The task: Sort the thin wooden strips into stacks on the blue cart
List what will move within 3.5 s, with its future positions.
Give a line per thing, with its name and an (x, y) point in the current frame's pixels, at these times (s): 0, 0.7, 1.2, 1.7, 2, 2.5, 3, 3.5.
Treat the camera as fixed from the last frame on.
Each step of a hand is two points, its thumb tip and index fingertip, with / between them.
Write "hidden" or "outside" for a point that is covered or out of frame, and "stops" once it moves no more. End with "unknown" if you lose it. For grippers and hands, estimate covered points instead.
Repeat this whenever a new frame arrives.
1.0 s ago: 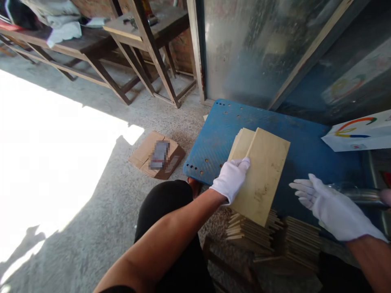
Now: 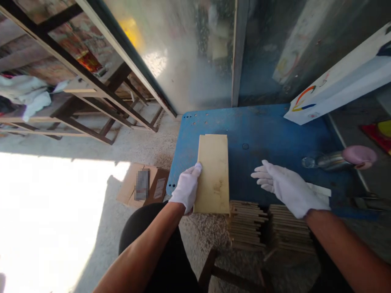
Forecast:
wide pale wooden board: (213, 173) (214, 164) (215, 160) (216, 160) stops

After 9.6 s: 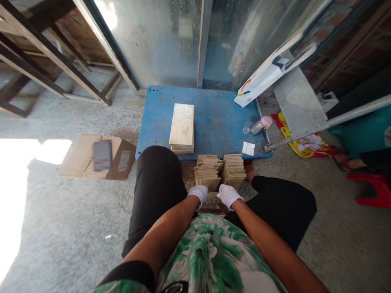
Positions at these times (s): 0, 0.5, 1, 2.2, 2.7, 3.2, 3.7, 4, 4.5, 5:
narrow wooden strip: (211, 198) (209, 191) (204, 180) (207, 172) (222, 146) (216, 130) (212, 134) (210, 134) stops
right hand: (218, 196)/(219, 194) (213, 187)/(217, 191) (208, 184)/(219, 171) (202, 189)/(219, 162) (209, 149)/(232, 137) (205, 131)/(229, 123) (201, 135)/(222, 127) (200, 136)/(220, 127) (202, 133)/(218, 128) unknown

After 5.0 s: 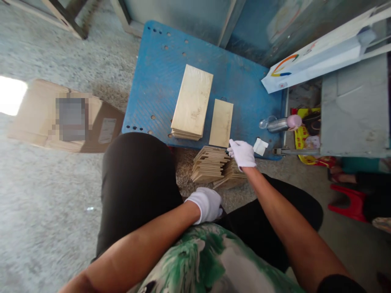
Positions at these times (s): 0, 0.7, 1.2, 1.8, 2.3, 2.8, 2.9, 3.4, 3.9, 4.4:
narrow wooden strip: hidden (215, 189) (213, 189) (217, 192) (235, 184) (231, 171) (228, 168) (227, 168) (238, 141) (229, 117)
left hand: (223, 211)/(213, 207) (213, 204)/(207, 197) (211, 191)/(207, 184) (213, 194)/(212, 187) (230, 182)/(231, 179) (229, 164)/(227, 164) (228, 162)/(226, 163) (227, 159)/(224, 161) (226, 163)/(227, 163) (232, 196)/(226, 191)

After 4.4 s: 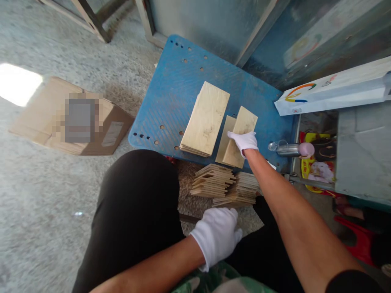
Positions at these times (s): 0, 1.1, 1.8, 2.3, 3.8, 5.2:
narrow wooden strip: (241, 137) (232, 141) stops
narrow wooden strip: hidden hidden hidden hidden (214, 197) (219, 210)
left hand: (241, 232)/(233, 222) (241, 234)/(233, 227) (238, 239)/(229, 229) (225, 248)/(218, 237) unknown
right hand: (227, 134)/(257, 132) (218, 137)/(244, 137) (236, 141)/(243, 142) unknown

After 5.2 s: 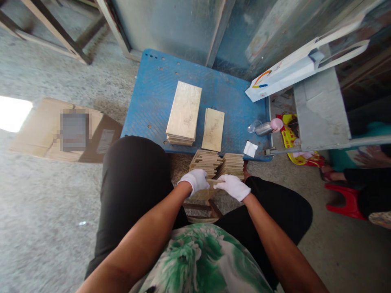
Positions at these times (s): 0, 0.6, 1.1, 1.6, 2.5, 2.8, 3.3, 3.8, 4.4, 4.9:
narrow wooden strip: (210, 186) (217, 174) (215, 168) (215, 164) (215, 136) (215, 129) stops
left hand: (207, 187)/(206, 182) (219, 167)/(219, 169) (216, 160)/(216, 162) (217, 156)/(216, 161) (222, 171)/(221, 171) (224, 175)/(222, 174) (223, 174)/(224, 173) (223, 175)/(223, 176) (220, 171)/(222, 171) (223, 172)/(224, 173)
right hand: (215, 186)/(216, 185) (236, 155)/(234, 156) (201, 183)/(227, 162) (203, 174)/(225, 158) unknown

